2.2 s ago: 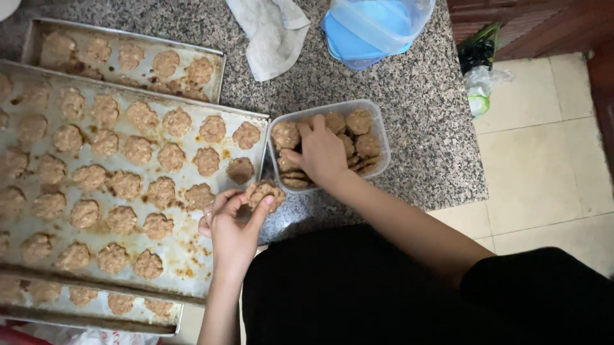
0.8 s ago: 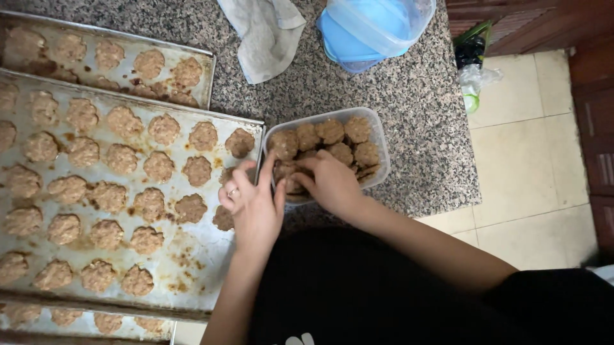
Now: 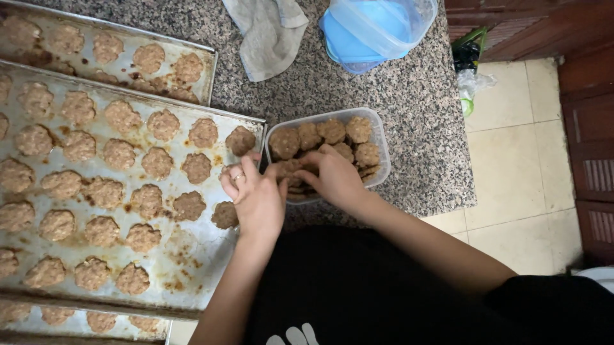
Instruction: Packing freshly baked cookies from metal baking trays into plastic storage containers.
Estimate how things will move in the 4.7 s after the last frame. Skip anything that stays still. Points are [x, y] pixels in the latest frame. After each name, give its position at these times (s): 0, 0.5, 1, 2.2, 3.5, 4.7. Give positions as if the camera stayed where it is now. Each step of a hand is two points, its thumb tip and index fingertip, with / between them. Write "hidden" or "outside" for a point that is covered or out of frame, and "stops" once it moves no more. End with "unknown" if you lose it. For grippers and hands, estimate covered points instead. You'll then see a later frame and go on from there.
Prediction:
small stack of cookies: [224, 215] [224, 215] [201, 193] [205, 161] [218, 187] [305, 172]
small stack of cookies: [240, 141] [240, 141] [240, 141] [242, 135] [342, 127] [351, 150]
left hand: [287, 185]/[279, 172] [234, 216]/[220, 197] [215, 201]/[201, 195] [214, 162]/[192, 157] [223, 190]/[207, 195] [308, 174]/[294, 177]
right hand: [301, 174]/[303, 165] [300, 165]/[299, 155] [261, 178]/[260, 167] [249, 129]/[256, 120] [336, 135]/[348, 130] [331, 161]/[339, 147]

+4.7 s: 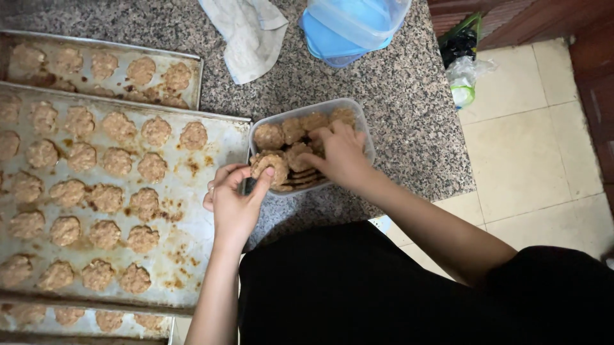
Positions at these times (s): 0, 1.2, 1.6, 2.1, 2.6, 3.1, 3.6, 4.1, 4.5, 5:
clear plastic container: [312, 146] [312, 146] [312, 146] [312, 146] [312, 152] [316, 152] [320, 152] [323, 154] [327, 153] [318, 149]
small stack of cookies: [270, 170] [290, 131] [286, 124] [277, 129] [294, 136] stops
small stack of cookies: [193, 135] [193, 135] [193, 135] [193, 135] [193, 135] [200, 135] [195, 151] [165, 131] [171, 130] [182, 142]
left hand: [273, 172]/[262, 176] [274, 145]/[270, 134] [279, 152]/[275, 130] [279, 153]/[277, 131] [244, 147]/[237, 124] [208, 142]/[191, 131] [201, 157]/[189, 153] [169, 132]/[153, 125] [179, 134]/[159, 124] [197, 150]/[178, 140]
right hand: [302, 156]/[311, 142] [289, 134]/[301, 134] [288, 133]/[299, 123] [289, 128]/[295, 125] [315, 117]/[321, 118] [342, 127]/[341, 122] [361, 126]/[360, 120] [356, 134]/[355, 127] [350, 136]/[351, 128] [347, 135]/[346, 125]

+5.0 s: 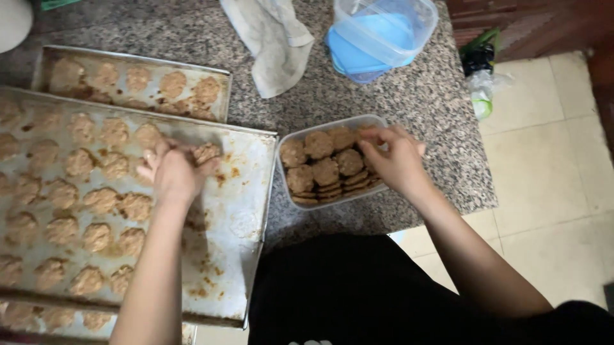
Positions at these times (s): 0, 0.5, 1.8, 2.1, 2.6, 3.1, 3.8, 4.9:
clear plastic container: [334, 162] [313, 168] stops
small stack of cookies: [204, 154] [331, 141] [334, 142] [317, 146] stops
small stack of cookies: [159, 245] [159, 245] [159, 245] [159, 245] [159, 245] [106, 275] [79, 327] [144, 321]
small stack of cookies: [163, 209] [163, 209] [163, 209] [163, 209] [163, 209] [163, 209] [102, 270] [150, 207]
left hand: [220, 161]/[201, 152] [343, 154]/[330, 151] [327, 170]/[309, 144] [325, 170]/[307, 148] [221, 201]/[200, 187] [146, 258]/[127, 255] [144, 289]/[133, 287] [194, 300]/[178, 298]
right hand: [363, 148]/[362, 138] [345, 156]/[338, 149] [339, 135]/[342, 125] [339, 149]/[338, 135] [311, 162]/[311, 148] [164, 225]/[157, 212] [161, 238]/[163, 221] [188, 202]/[189, 182]

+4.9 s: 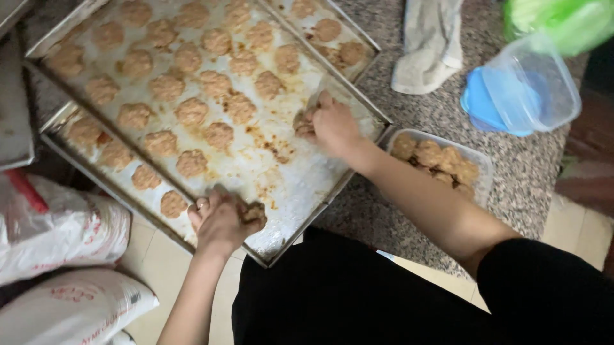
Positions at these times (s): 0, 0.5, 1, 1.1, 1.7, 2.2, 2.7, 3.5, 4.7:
small stack of cookies: [252, 217] [291, 198] [446, 205] [448, 210] [441, 207] [440, 205] [465, 190] [439, 189] [423, 201]
small stack of cookies: [306, 125] [483, 177] [469, 173] [472, 174] [469, 171] [461, 173] [459, 181] stops
left hand: [260, 226]/[243, 216] [285, 210]/[282, 196] [431, 221]/[422, 202] [435, 224]/[423, 206] [433, 223]/[418, 206] [436, 218]/[418, 203] [473, 199]/[445, 185] [423, 188]/[415, 178] [177, 180]/[156, 178]
right hand: [304, 140]/[313, 124] [472, 192]/[478, 181] [467, 175]/[472, 165] [471, 172]/[479, 162] [456, 175]/[462, 165] [454, 187]/[465, 172] [473, 186]/[466, 175] [449, 193]/[450, 191] [315, 187]/[312, 173]

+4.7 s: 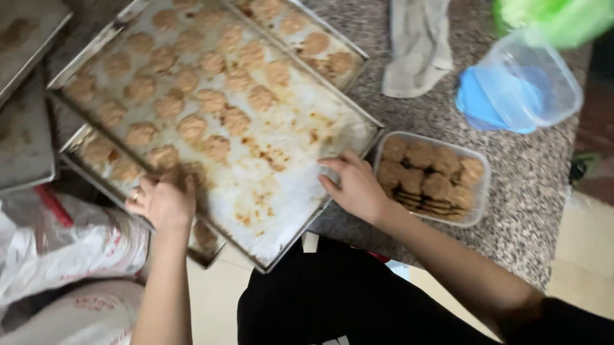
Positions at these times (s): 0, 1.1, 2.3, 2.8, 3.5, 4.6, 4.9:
translucent purple-blue lid: [491, 108] [491, 108] [491, 108] [491, 108] [491, 108] [480, 118] [478, 103]
round baked cookie: [191, 174] [201, 171] [411, 172] [413, 174] [441, 187] hidden hidden
round baked cookie: [217, 147] [219, 174] [446, 191] [461, 190] [489, 200] hidden hidden
left hand: [195, 179]/[176, 178] [206, 180]/[195, 179] [429, 194]/[423, 173] [409, 181]/[408, 156] [432, 149]/[431, 123] [438, 94]/[415, 92] [452, 81]/[426, 82]
right hand: [321, 176]/[319, 164] [226, 180]/[233, 171] [438, 191]/[439, 190] [445, 196]/[450, 186] [562, 130]/[571, 125] [571, 113]/[555, 114] [552, 81]/[538, 91]

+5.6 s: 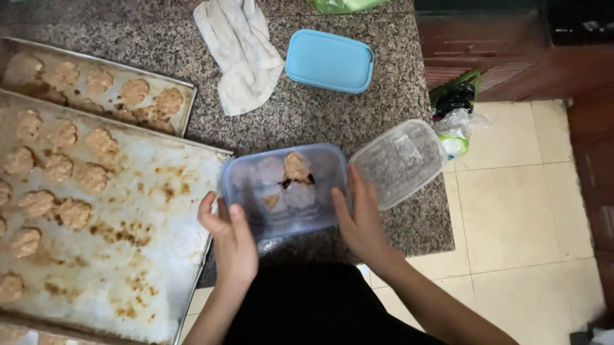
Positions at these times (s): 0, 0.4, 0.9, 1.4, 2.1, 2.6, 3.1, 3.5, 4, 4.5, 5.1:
clear plastic container: [286, 198] [286, 198] [286, 198] [286, 198] [282, 185] [286, 161] [288, 102] stops
clear plastic container: [398, 164] [398, 164] [398, 164] [398, 164] [398, 164] [398, 164] [398, 164] [398, 164] [398, 169] [298, 194] [259, 233]
translucent purple-blue lid: [286, 192] [289, 193] [281, 204] [279, 201] [283, 182] [286, 156] [285, 92] stops
left hand: [234, 210]/[212, 195] [239, 210]/[222, 196] [243, 200]/[221, 170] [255, 201]/[228, 170] [223, 197]/[205, 184] [229, 154]/[202, 148] [196, 129]/[165, 130] [116, 289]/[97, 295] [115, 283]/[102, 276] [98, 222]/[82, 214] [112, 211]/[83, 197]
right hand: [335, 193]/[352, 165] [330, 195]/[351, 172] [315, 188]/[321, 156] [304, 190]/[318, 158] [351, 167]/[354, 153] [350, 133]/[354, 127] [373, 87]/[381, 78] [361, 68]/[368, 57] [444, 136]/[452, 139] [351, 186]/[370, 174] [185, 202]/[186, 182]

